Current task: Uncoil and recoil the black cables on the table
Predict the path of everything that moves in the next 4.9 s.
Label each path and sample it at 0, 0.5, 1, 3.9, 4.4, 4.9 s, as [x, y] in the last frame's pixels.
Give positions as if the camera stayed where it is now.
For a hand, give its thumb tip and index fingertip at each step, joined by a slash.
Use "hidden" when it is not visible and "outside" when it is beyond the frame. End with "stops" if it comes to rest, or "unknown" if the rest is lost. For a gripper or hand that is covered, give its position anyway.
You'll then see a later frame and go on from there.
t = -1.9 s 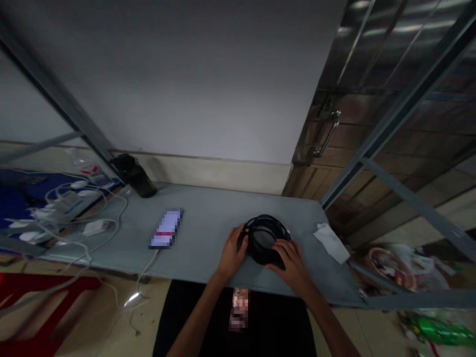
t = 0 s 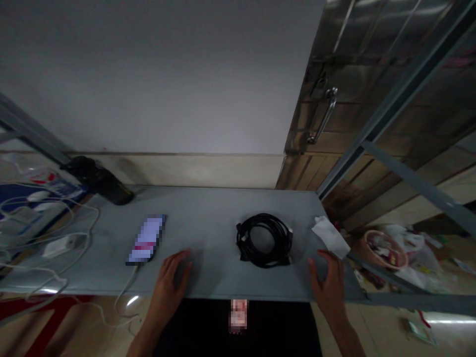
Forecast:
coiled black cable bundle: [264, 240] [264, 240] [264, 240] [264, 240] [266, 239] [271, 232]
left hand: [191, 265]/[191, 254] [184, 264]/[182, 262] [184, 264]/[183, 262] [186, 264]/[184, 263] [263, 267]/[265, 238] [271, 258]/[271, 233]
right hand: [309, 260]/[317, 252] [314, 262]/[315, 260] [314, 263]/[313, 260] unknown

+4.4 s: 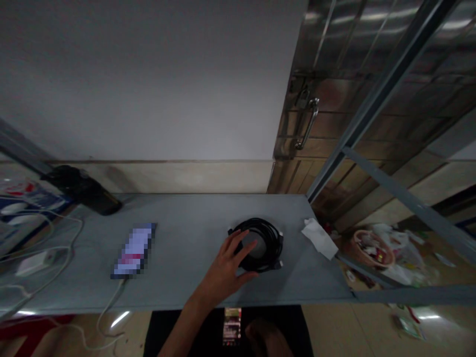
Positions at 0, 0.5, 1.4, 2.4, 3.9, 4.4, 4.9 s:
coiled black cable bundle: [257, 244] [262, 237] [262, 230] [259, 235] stops
short black cable: hidden hidden hidden [271, 214] [289, 182] [230, 269] [218, 301]
left hand: [254, 272]/[255, 243] [262, 263]/[261, 238] [197, 263]/[194, 253] [197, 267]/[195, 258] [198, 267]/[196, 258] [193, 300]/[199, 275] [221, 331]/[226, 306]

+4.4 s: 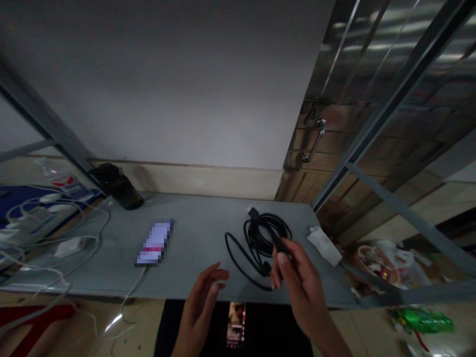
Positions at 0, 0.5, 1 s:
short black cable: [254, 253] [238, 285] [250, 283]
left hand: [216, 284]/[219, 265] [242, 308]/[244, 292] [218, 290]/[216, 262]
right hand: [284, 254]/[274, 244] [259, 305]/[252, 301] [285, 295]/[271, 301]

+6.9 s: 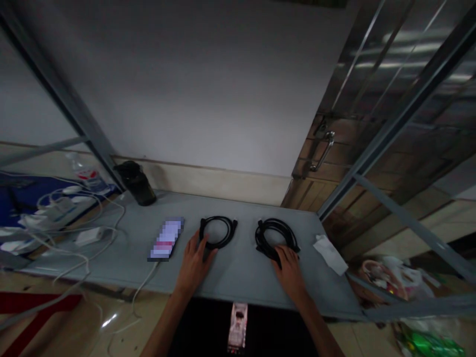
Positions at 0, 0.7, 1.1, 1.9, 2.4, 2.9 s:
short black cable: hidden hidden hidden [280, 232] [288, 236] [323, 255]
left hand: [215, 250]/[210, 234] [216, 251]/[209, 235] [216, 251]/[208, 235] [215, 251]/[208, 236] [212, 263]/[209, 246] [258, 307]/[260, 281]
right hand: [276, 259]/[273, 249] [267, 258]/[270, 248] [270, 257]/[270, 248] [275, 256]/[270, 250] [288, 256]/[286, 250] [335, 265]/[323, 261]

